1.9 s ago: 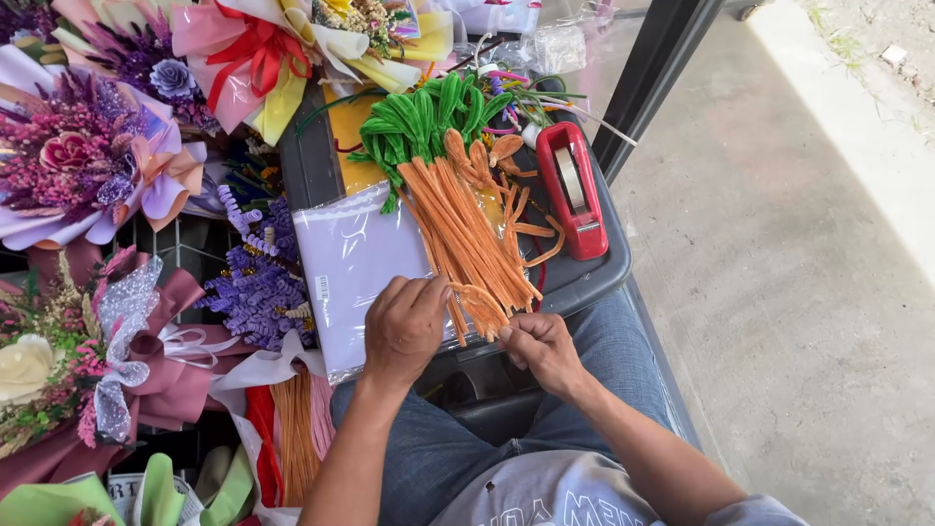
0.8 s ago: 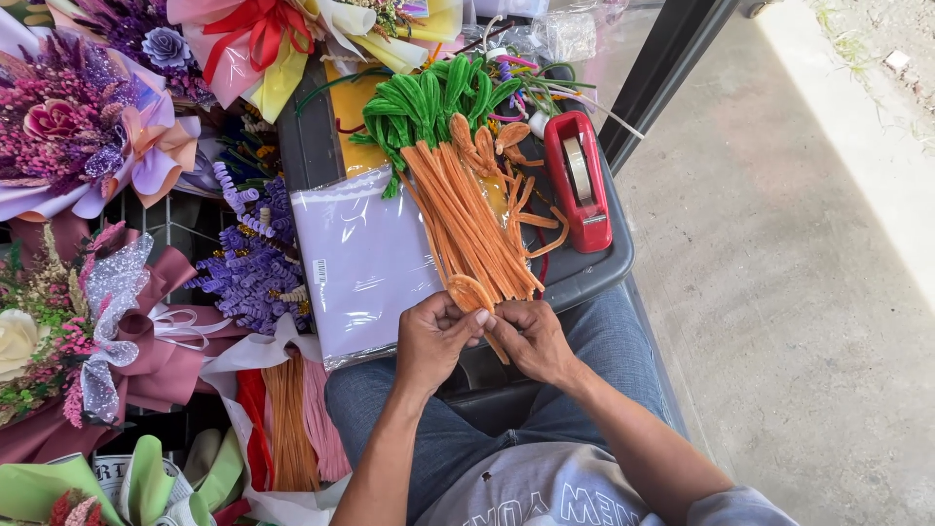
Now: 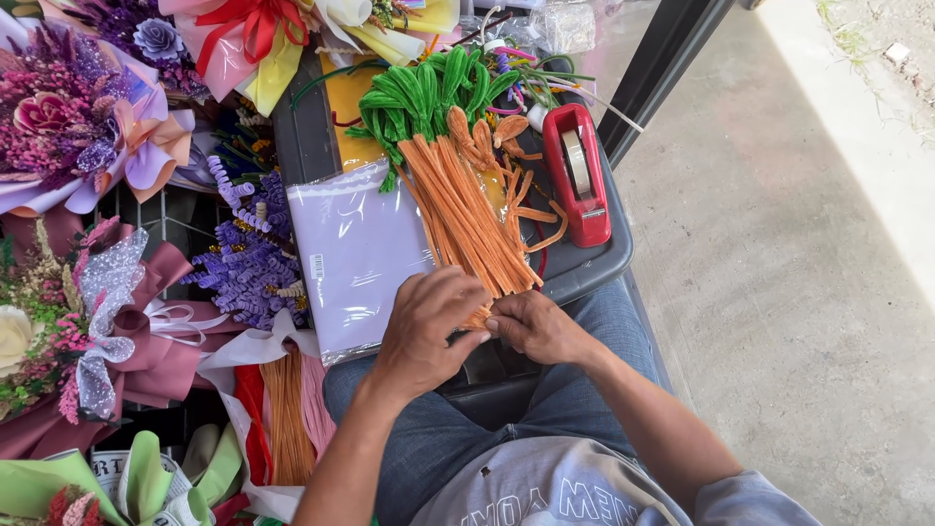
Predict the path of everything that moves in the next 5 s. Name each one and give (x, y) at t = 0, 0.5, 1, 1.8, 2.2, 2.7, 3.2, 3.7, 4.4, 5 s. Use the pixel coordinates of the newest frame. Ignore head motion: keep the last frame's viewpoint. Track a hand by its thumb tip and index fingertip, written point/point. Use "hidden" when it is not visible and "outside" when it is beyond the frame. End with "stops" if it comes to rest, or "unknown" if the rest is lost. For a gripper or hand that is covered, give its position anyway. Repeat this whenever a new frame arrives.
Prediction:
orange pipe-cleaner petal: (476, 314) (477, 330) (485, 328) (465, 304) (470, 302) (476, 299) (506, 334) (491, 303) (482, 313) (493, 314)
left hand: (485, 332)/(492, 294) (480, 345)/(480, 331) (477, 335)/(481, 335) (460, 321)/(465, 315) (474, 331)/(481, 333) (463, 314)/(471, 313) (498, 338)/(501, 345) (486, 314)/(494, 311) (466, 324)/(475, 318) (483, 329)/(492, 325)
right hand: (490, 320)/(498, 339) (483, 334)/(491, 346) (497, 332)/(500, 334) (493, 311)/(489, 303) (493, 337)/(478, 325) (482, 321)/(481, 317) (503, 322)/(512, 341) (493, 297)/(493, 333) (497, 327)/(495, 313) (505, 301)/(493, 308)

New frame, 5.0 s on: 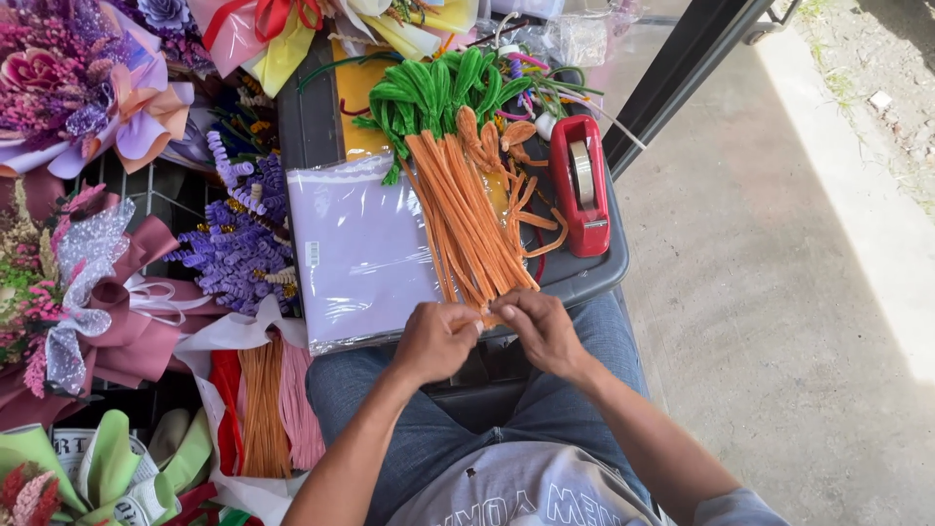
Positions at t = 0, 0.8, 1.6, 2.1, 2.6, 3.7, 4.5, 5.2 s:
orange pipe-cleaner petal: (489, 317) (485, 278) (502, 285) (485, 297) (482, 289) (481, 269) (472, 290) (478, 301)
left hand: (477, 332)/(486, 328) (487, 298)/(477, 262) (495, 310)/(495, 338) (482, 319)/(475, 353) (479, 312)/(482, 343) (483, 294)/(492, 323) (469, 282)/(470, 300) (479, 282)/(470, 297)
right hand: (503, 305)/(490, 311) (503, 308)/(492, 321) (488, 292)/(492, 295) (491, 279)/(484, 277) (489, 280)/(485, 276) (477, 276)/(465, 286) (471, 309)/(474, 339) (467, 316)/(467, 348)

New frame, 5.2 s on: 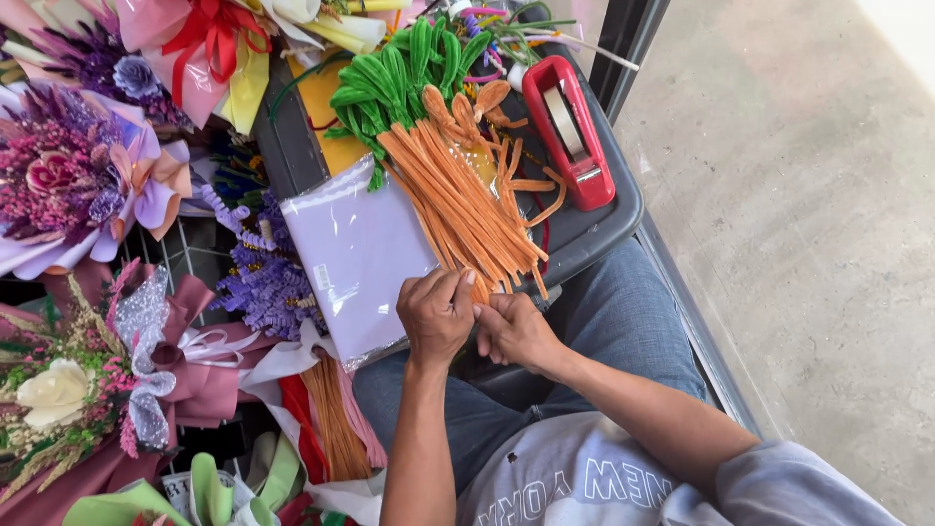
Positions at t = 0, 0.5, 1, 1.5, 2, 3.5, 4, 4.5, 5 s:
orange pipe-cleaner petal: (478, 289) (482, 293) (478, 299) (477, 299) (481, 314) (460, 275) (466, 283) (456, 284) (460, 297)
left hand: (471, 271)/(467, 288) (469, 278)/(492, 271) (470, 281)/(491, 286) (469, 270)/(466, 285) (479, 278)/(471, 298) (484, 292)/(479, 294) (497, 304)/(488, 295) (491, 293)/(487, 297) (491, 288)/(477, 292)
right hand: (472, 305)/(479, 337) (478, 297)/(474, 334) (480, 303)/(475, 335) (470, 319)/(471, 342) (479, 347)/(475, 366) (480, 312)/(482, 280) (490, 313)/(496, 320) (486, 309)/(488, 336) (487, 311)/(479, 344)

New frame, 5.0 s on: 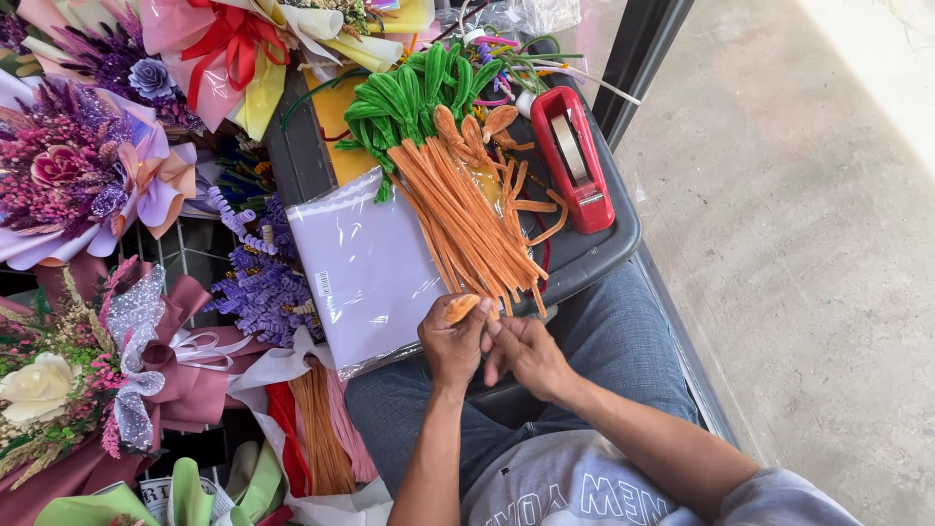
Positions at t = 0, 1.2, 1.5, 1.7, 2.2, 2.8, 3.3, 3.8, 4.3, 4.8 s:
orange pipe-cleaner petal: (462, 307) (478, 304) (482, 309) (481, 306) (486, 289) (480, 127) stops
small bunch of orange pipe cleaners: hidden hidden hidden hidden hidden hidden (439, 251) (397, 248) (470, 288) (429, 327)
left hand: (494, 300)/(481, 302) (465, 292)/(480, 286) (468, 278)/(472, 301) (470, 273)/(471, 306) (431, 267)/(459, 278) (406, 367)/(420, 368) (457, 266)/(442, 270) (405, 268)/(394, 264) (481, 338)/(478, 330) (427, 317)/(435, 319)
right hand: (489, 322)/(479, 354) (485, 345)/(480, 337) (488, 336)/(480, 339) (488, 334)/(479, 335) (491, 317)/(484, 321) (490, 147)/(518, 163) (488, 263)/(485, 244) (492, 281)/(489, 271) (460, 256)/(446, 263) (470, 249)/(443, 264)

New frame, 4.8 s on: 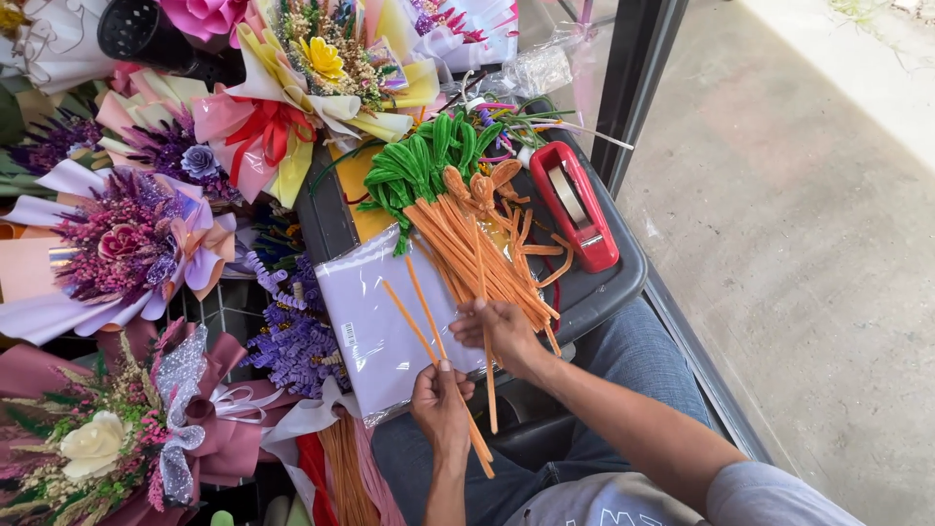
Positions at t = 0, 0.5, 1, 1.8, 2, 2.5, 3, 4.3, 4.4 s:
small bunch of orange pipe cleaners: (446, 373) (482, 380) (493, 375) (502, 385) (500, 385) (496, 389) (507, 368) (491, 339) (490, 339)
single orange pipe cleaner: (484, 300) (465, 271) stops
left hand: (443, 363)/(451, 365) (486, 380)/(495, 394) (486, 364)/(497, 364) (494, 360)/(503, 352) (494, 360)/(505, 356) (498, 359)/(512, 366) (502, 385)/(514, 383) (494, 352)/(509, 361) (498, 346)/(513, 367)
right hand: (478, 296)/(456, 312) (473, 289)/(459, 295) (493, 303)/(473, 309) (503, 304)/(482, 292) (499, 312)/(478, 294) (498, 313)/(477, 308) (528, 270)/(506, 275) (493, 304)/(480, 314) (498, 307)/(485, 317)

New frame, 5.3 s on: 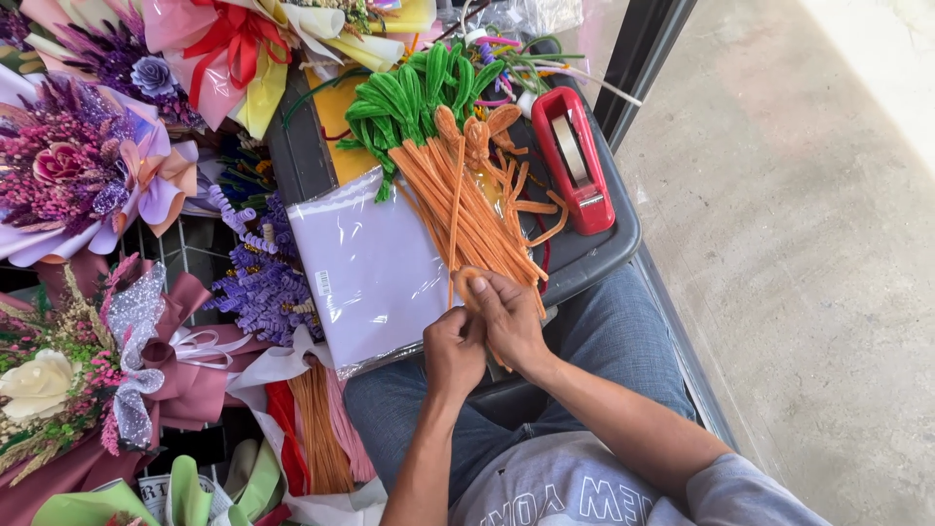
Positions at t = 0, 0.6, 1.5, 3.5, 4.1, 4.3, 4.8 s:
small bunch of orange pipe cleaners: (470, 289) (446, 300) hidden (461, 331) (467, 323) (462, 327) (467, 321)
left hand: (479, 314)/(485, 331) (463, 310)/(466, 310) (424, 294)/(455, 321) (425, 294)/(458, 302) (432, 296)/(468, 298) (427, 294)/(456, 297) (435, 296)/(455, 305)
right hand: (478, 277)/(459, 273) (483, 332)/(484, 325) (469, 344)/(473, 356) (469, 346)/(488, 367) (482, 342)/(488, 368) (475, 345)/(485, 370) (481, 342)/(484, 360)

